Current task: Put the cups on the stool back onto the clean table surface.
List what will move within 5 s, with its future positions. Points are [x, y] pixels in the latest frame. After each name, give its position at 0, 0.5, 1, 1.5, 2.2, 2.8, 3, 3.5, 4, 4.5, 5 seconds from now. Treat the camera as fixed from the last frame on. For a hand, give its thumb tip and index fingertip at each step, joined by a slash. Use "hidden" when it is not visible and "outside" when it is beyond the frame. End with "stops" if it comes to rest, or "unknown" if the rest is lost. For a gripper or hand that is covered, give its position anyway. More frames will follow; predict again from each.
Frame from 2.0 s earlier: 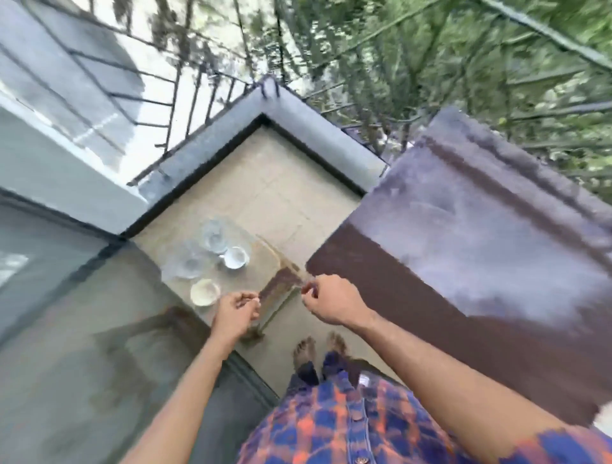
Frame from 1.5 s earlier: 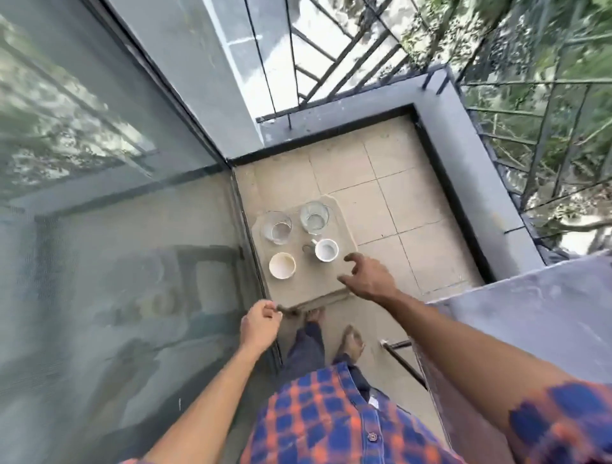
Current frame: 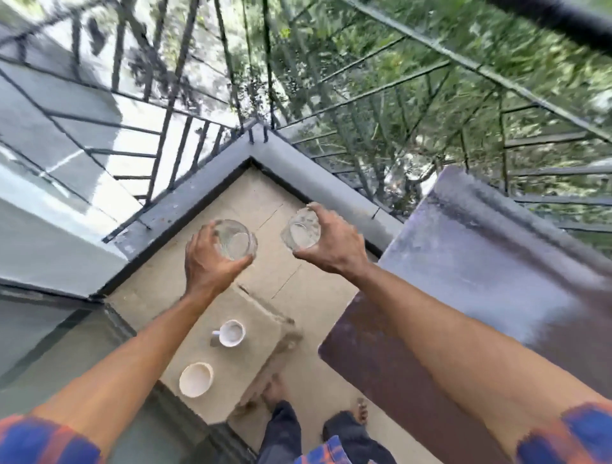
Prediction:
plain clear glass: [234, 240] [438, 226] [489, 204] [483, 198] [478, 199] stops
textured clear glass: [302, 230] [529, 255] [557, 246] [547, 233] [541, 233] stops
cream cup: [196, 380] [196, 380] [196, 380] [196, 380] [196, 380] [196, 380] [196, 380] [201, 374] [198, 327] [394, 290] [565, 328]
small white mug: [230, 333] [230, 333] [230, 333] [230, 333] [230, 333] [230, 333] [230, 333] [233, 333] [250, 294] [485, 298] outside
left hand: [255, 255]/[222, 225] [464, 250]/[434, 204] [520, 218]/[488, 183] [509, 215]/[492, 175] [355, 257]/[352, 256] [204, 413]/[183, 403] [210, 396]/[177, 381] [214, 387]/[192, 364] [216, 339]/[187, 318] [411, 313]/[390, 274] [581, 354]/[558, 310]
right hand: [294, 252]/[308, 208] [527, 266]/[555, 239] [556, 245]/[591, 231] [547, 230]/[583, 216] [518, 264]/[520, 269] [267, 329]/[263, 318] [233, 346]/[232, 318] [229, 355]/[227, 322] [239, 308]/[252, 285] [471, 305]/[485, 293] outside

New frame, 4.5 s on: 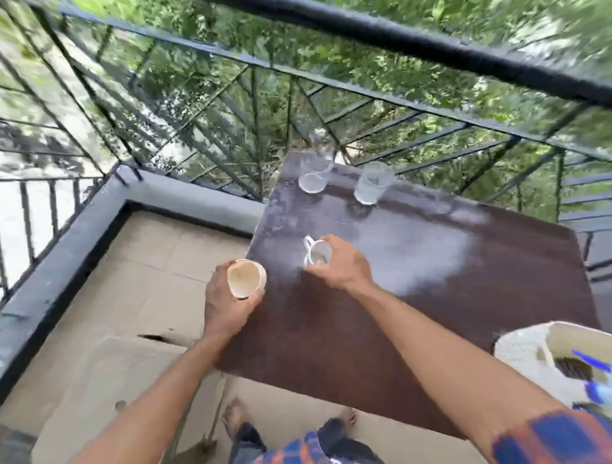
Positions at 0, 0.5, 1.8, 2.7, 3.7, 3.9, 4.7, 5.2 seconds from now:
cream cup: [246, 278] [394, 252] [413, 203] [413, 203] [413, 203] [413, 203] hidden hidden
small white mug: [319, 254] [448, 243] [457, 211] [457, 211] [457, 211] [457, 211] hidden hidden
cream plastic basket with spray bottle and cloth: [559, 368] [559, 368] [559, 368] [582, 392] [372, 354] [277, 359] [83, 428] [102, 413]
left hand: [265, 291]/[239, 265] [406, 266]/[387, 240] [443, 217]/[429, 202] [542, 385]/[532, 364] [315, 413]/[325, 379] [214, 433]/[215, 403] outside outside
right hand: [306, 264]/[319, 250] [440, 248]/[449, 241] [490, 214]/[494, 215] outside [454, 330]/[456, 332] [351, 316]/[353, 315] [101, 354]/[108, 354] [110, 350]/[119, 351]

